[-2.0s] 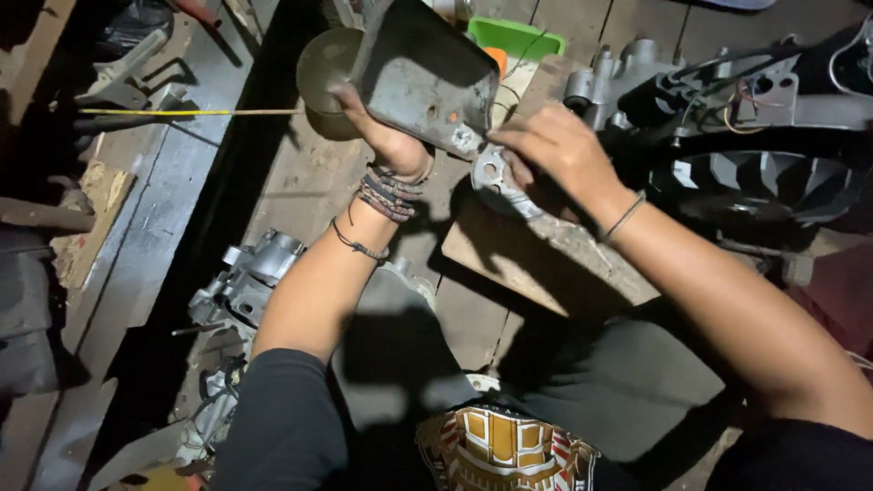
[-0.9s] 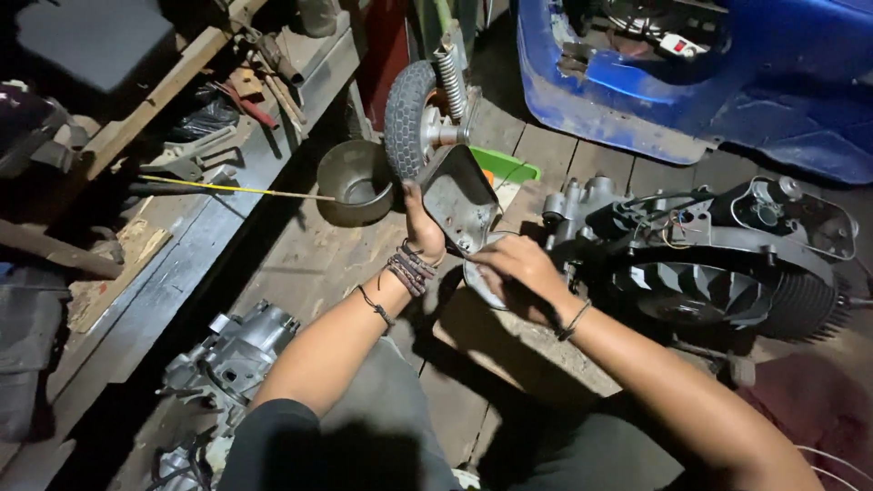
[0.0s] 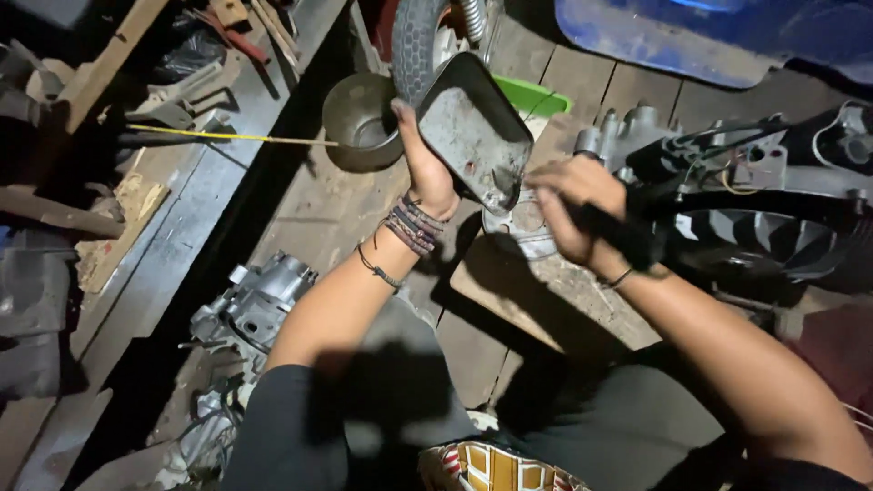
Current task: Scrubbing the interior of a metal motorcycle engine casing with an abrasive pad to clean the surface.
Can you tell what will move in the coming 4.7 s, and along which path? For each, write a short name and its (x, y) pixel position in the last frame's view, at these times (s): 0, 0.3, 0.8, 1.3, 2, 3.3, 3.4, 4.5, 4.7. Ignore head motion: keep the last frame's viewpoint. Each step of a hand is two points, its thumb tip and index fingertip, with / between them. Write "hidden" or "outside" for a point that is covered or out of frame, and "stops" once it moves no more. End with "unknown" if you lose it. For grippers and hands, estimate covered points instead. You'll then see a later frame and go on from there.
dark flat abrasive scraper: (600, 225) (589, 216) (564, 236) (568, 242) (534, 236) (560, 234) (555, 239) (556, 229) (541, 242)
left hand: (385, 102)/(427, 73) (403, 104)/(438, 77) (393, 104)/(426, 71) (391, 112)/(421, 75) (398, 117)/(429, 80) (402, 122)/(431, 91) (401, 123)/(430, 91) (404, 124)/(429, 98) (402, 124)/(426, 97)
right hand: (538, 189)/(525, 185) (546, 184)/(533, 167) (516, 199)/(512, 196) (520, 202)/(524, 198) (497, 218)/(496, 207) (515, 206)/(517, 190) (508, 210)/(513, 198) (504, 199)/(514, 191) (496, 216)/(501, 208)

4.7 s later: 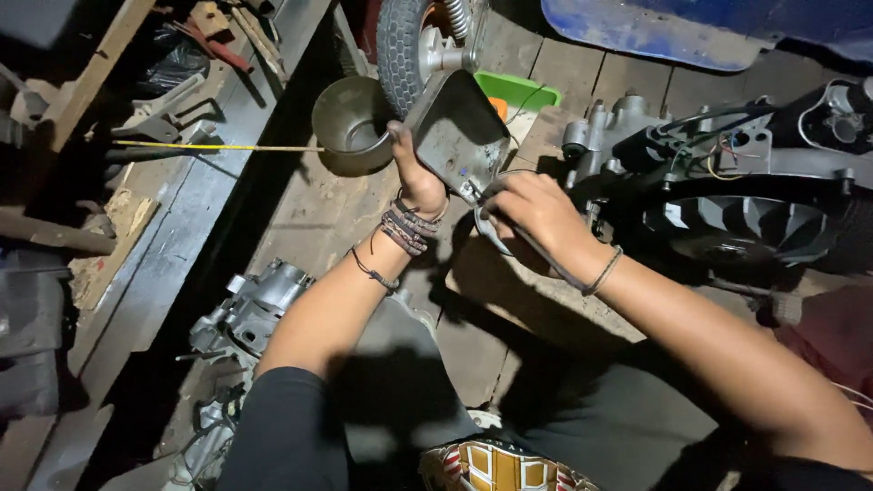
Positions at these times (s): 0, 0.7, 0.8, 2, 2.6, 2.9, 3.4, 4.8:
gray metal engine casing: (457, 135) (443, 129) (442, 129) (446, 133) (446, 127) (450, 133) (486, 161) (488, 195)
dark flat abrasive scraper: (535, 247) (588, 213) (596, 207) (551, 253) (548, 245) (553, 248) (636, 187) (645, 157)
left hand: (394, 134)/(417, 106) (360, 121)/(392, 84) (359, 124)/(390, 87) (371, 123)/(398, 89) (367, 121)/(415, 90) (372, 119)/(428, 91) (434, 102)/(489, 99) (487, 152)/(496, 133)
right hand: (489, 222)/(494, 213) (516, 198)/(510, 203) (526, 194)/(520, 201) (502, 226)/(508, 224) (513, 224)/(500, 220) (508, 228)/(499, 224) (567, 171)/(563, 150) (568, 167)/(558, 161)

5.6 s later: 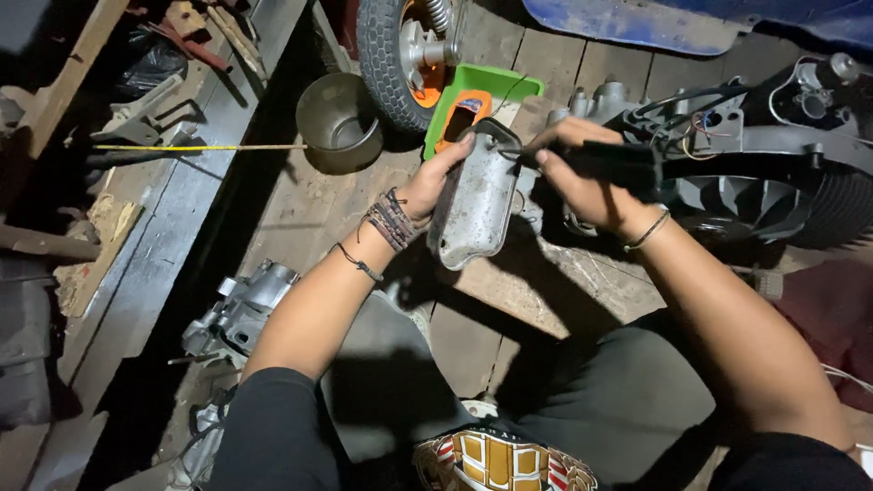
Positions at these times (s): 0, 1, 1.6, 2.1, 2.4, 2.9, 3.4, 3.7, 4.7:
dark flat abrasive scraper: (603, 162) (590, 179) (554, 219) (583, 191) (619, 170) (616, 154) (612, 151) (607, 154) (616, 162)
left hand: (470, 151)/(483, 138) (472, 145)/(482, 127) (469, 137)/(479, 123) (462, 128)/(489, 135) (478, 147)/(500, 152) (489, 152)/(504, 153) (476, 151)/(491, 157) stops
right hand: (537, 151)/(532, 152) (528, 164)/(524, 166) (515, 188)/(509, 180) (533, 171)/(522, 164) (550, 155)/(539, 145) (550, 144)/(540, 138) (549, 156)/(543, 146) (546, 155)/(536, 152) (550, 157)/(538, 157)

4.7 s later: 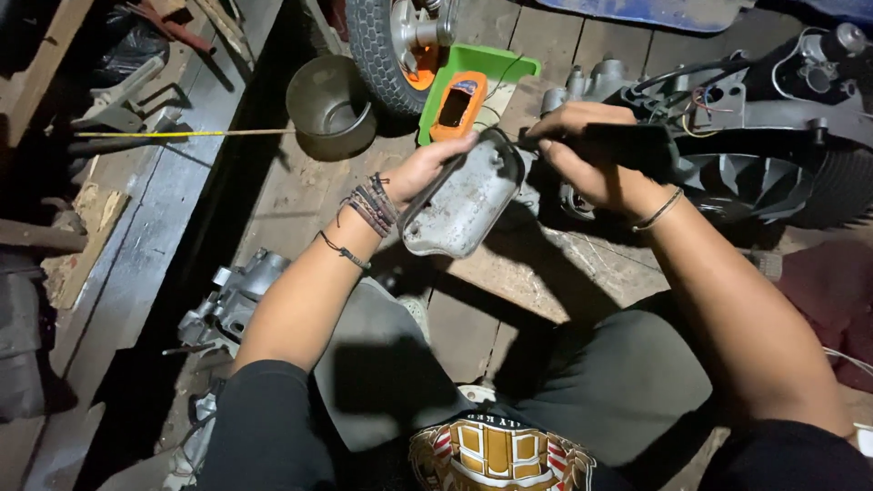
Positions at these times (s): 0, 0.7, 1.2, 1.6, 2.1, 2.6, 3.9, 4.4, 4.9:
gray metal engine casing: (465, 195) (460, 187) (458, 171) (461, 173) (450, 142) (446, 130) (465, 162) (465, 178) (463, 167)
dark flat abrasive scraper: (614, 145) (599, 155) (595, 156) (587, 157) (579, 157) (570, 174) (584, 161) (586, 151) (579, 167)
left hand: (470, 141)/(480, 143) (457, 133)/(474, 139) (442, 114)/(459, 114) (456, 118)/(468, 97) (413, 106)/(441, 85) (415, 111)/(425, 60) (437, 101)/(472, 101) (460, 109)/(466, 102) (446, 101)/(475, 121)
right hand: (545, 140)/(533, 140) (532, 146)/(531, 154) (519, 150)/(510, 155) (522, 143)/(513, 145) (514, 171)/(501, 172) (505, 173)/(496, 174) (520, 155)/(515, 150) (525, 141)/(531, 138) (518, 167)/(515, 157)

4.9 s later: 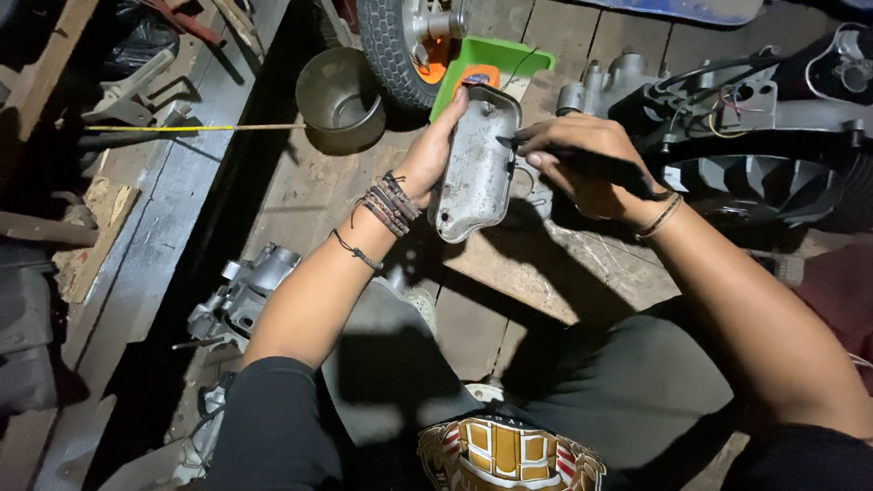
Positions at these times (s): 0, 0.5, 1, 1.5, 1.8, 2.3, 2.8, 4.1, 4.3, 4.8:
gray metal engine casing: (476, 164) (467, 148) (449, 107) (499, 121) (497, 150) (492, 158) (484, 168) (476, 147) stops
dark flat abrasive scraper: (596, 165) (598, 158) (627, 137) (605, 147) (589, 160) (673, 97) (638, 109) (608, 122) (606, 136) (605, 155)
left hand: (459, 96)/(489, 117) (434, 83)/(485, 95) (399, 81)/(415, 42) (410, 99)/(458, 60) (455, 114)/(491, 137) (461, 122)/(484, 142) (457, 128)/(477, 155) (441, 113)/(459, 136) (442, 112)/(458, 137) (439, 114)/(466, 134)
right hand: (533, 164)/(530, 154) (517, 173)/(512, 175) (568, 105)/(552, 103) (559, 115)/(555, 103) (567, 116)/(566, 91) (587, 103)/(581, 119) (564, 120)/(563, 126) (532, 134)/(545, 149) (541, 129)/(542, 139) (544, 146)/(548, 138)

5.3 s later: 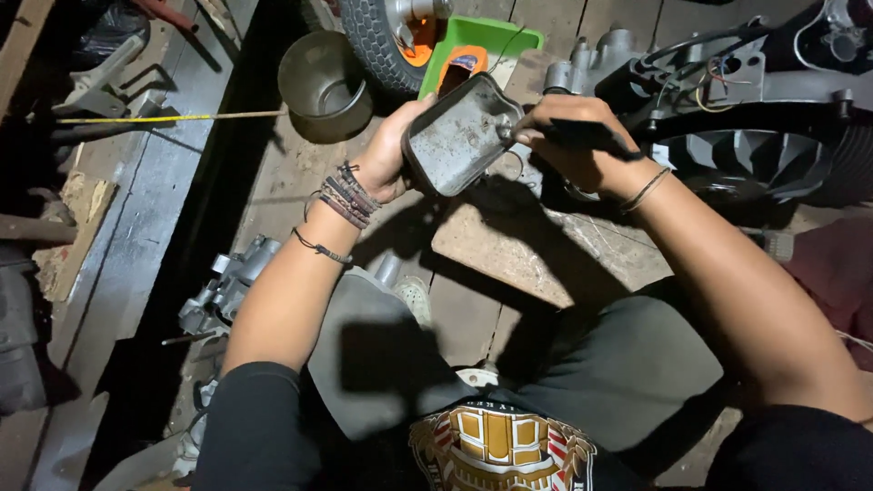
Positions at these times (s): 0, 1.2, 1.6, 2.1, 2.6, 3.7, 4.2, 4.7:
gray metal engine casing: (462, 134) (474, 140) (471, 138) (470, 131) (476, 136) (475, 137) stops
dark flat abrasive scraper: (584, 135) (589, 152) (591, 138) (577, 170) (584, 152) (599, 102) (594, 112) (600, 106)
left hand: (425, 100)/(444, 116) (450, 102)/(463, 120) (437, 120)/(460, 92) (428, 97)/(467, 110) (446, 115)/(477, 124) (445, 116)/(473, 124) (449, 119)/(476, 124) (445, 112)/(472, 125)
right hand: (523, 140)/(529, 137) (534, 134)/(530, 136) (528, 136)/(522, 129) (523, 154)/(515, 149) (537, 143)/(528, 134) (543, 105)/(547, 106) (537, 107)/(537, 108) (540, 114)/(540, 114)

